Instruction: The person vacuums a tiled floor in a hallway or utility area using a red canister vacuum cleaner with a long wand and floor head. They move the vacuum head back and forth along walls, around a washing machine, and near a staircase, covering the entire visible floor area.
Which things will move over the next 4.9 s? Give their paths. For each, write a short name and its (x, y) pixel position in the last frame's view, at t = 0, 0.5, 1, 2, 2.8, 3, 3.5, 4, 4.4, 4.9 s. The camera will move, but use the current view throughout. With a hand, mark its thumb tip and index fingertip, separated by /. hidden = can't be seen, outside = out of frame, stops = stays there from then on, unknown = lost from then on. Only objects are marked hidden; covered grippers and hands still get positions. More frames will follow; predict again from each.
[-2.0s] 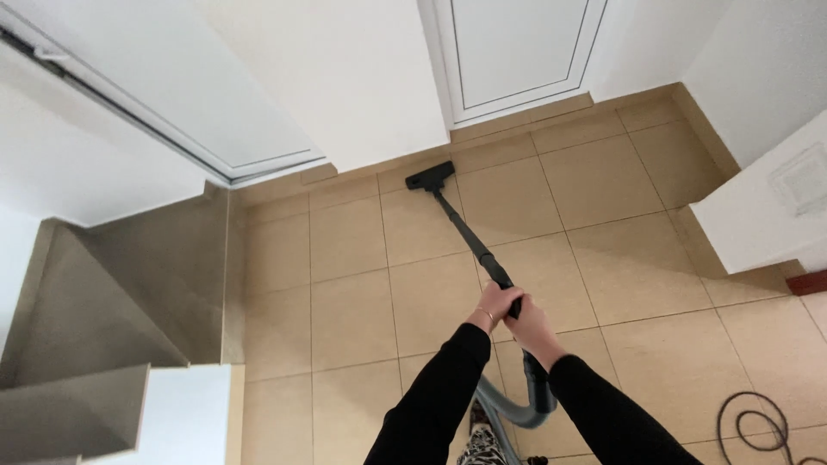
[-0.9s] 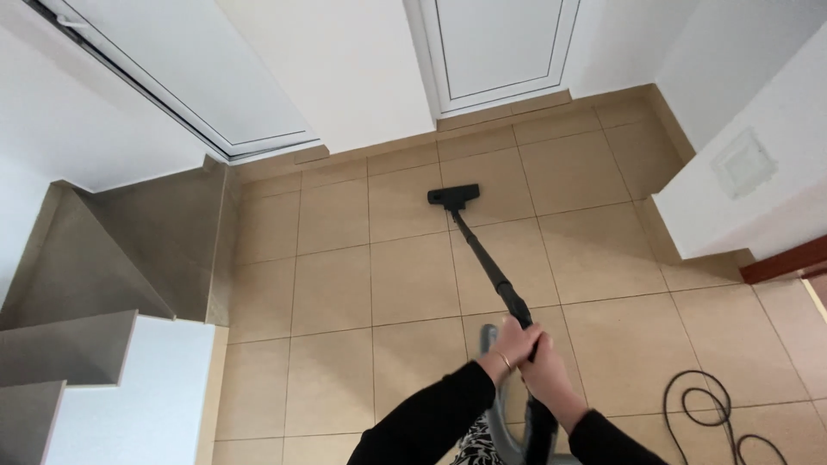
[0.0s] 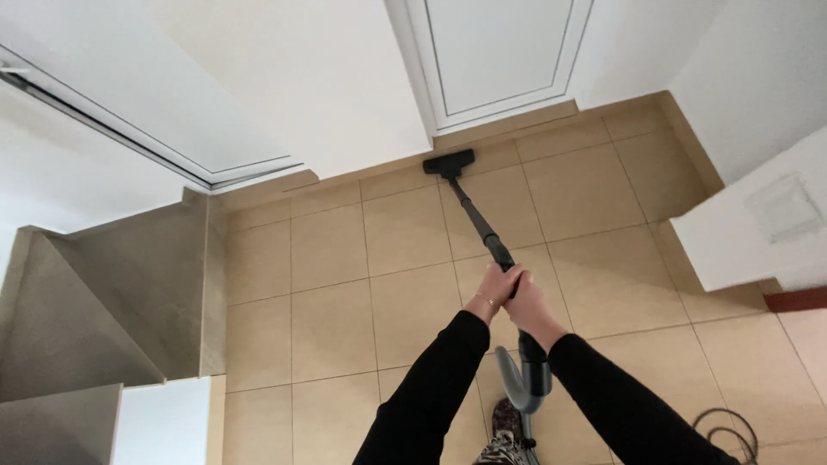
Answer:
black vacuum wand with floor head and gray hose: (479, 222) (534, 283) (677, 425) (615, 256) (645, 234) (694, 277) outside (782, 323) (746, 220) (699, 180)
left hand: (527, 268)/(518, 281) (603, 344)/(578, 343) outside (667, 331)/(632, 323) (710, 291)/(685, 293) (795, 349)/(754, 346) outside outside/(814, 399) outside/(790, 293) (785, 225)/(754, 237)
right hand: (499, 299)/(516, 288) (575, 378)/(593, 360) outside (652, 362)/(657, 355) (692, 332)/(707, 309) (751, 383)/(765, 360) outside outside (788, 309)/(790, 305) (762, 276)/(758, 248)

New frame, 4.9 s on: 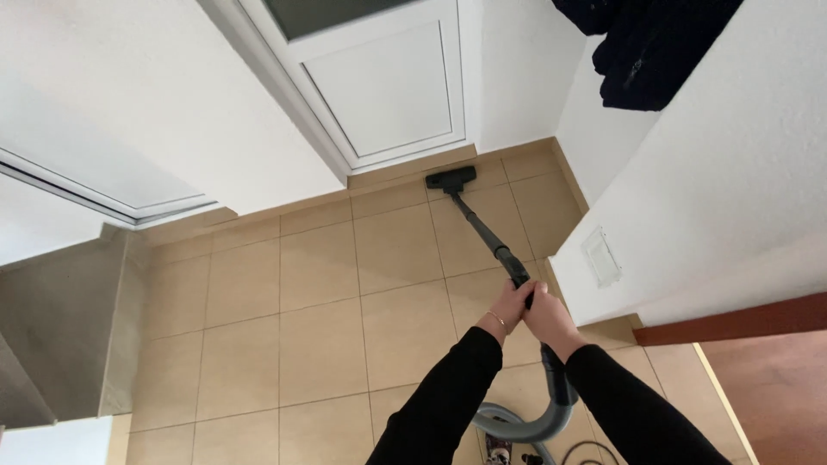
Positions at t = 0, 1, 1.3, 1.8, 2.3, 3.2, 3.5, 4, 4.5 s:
black vacuum wand with floor head and gray hose: (485, 234) (594, 422) (607, 462) (563, 428) (541, 389) outside outside (595, 462) (574, 358)
left hand: (539, 277)/(529, 285) outside outside outside outside outside outside outside (614, 448)/(596, 446)
right hand: (534, 321)/(532, 295) outside outside outside outside outside outside outside outside

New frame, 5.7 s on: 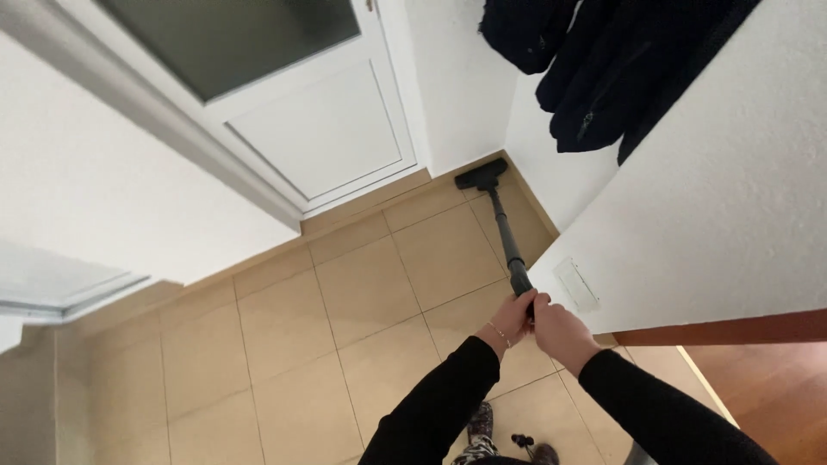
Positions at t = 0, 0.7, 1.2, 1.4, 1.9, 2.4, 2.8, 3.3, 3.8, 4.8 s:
black vacuum wand with floor head and gray hose: (507, 240) (530, 312) (518, 395) (498, 406) (412, 392) (338, 416) (288, 413) (293, 334) (323, 276) (277, 313)
left hand: (538, 291)/(538, 300) (573, 382)/(566, 387) outside outside outside outside outside (246, 400)/(252, 392) (279, 339)/(277, 333) (227, 378)/(237, 374)
right hand: (543, 325)/(549, 303) (572, 424)/(578, 403) outside outside outside outside outside (212, 402)/(224, 400) (247, 332)/(257, 331) (192, 376)/(216, 377)

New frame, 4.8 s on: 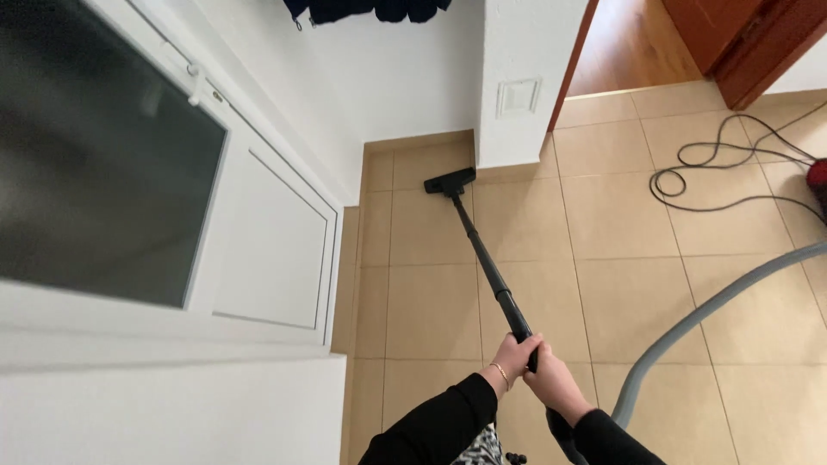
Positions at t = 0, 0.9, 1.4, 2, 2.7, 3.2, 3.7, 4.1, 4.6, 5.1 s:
black vacuum wand with floor head and gray hose: (487, 265) outside (569, 413) (524, 298) (564, 397) outside outside (590, 418) (581, 317) (609, 346)
left hand: (539, 334)/(531, 340) outside outside (565, 359)/(543, 356) outside outside outside outside (606, 376)/(587, 378) (652, 429)/(627, 424)
right hand: (529, 371)/(533, 351) outside outside (537, 399)/(561, 377) outside outside outside outside (595, 408)/(599, 390) (637, 459)/(643, 432)

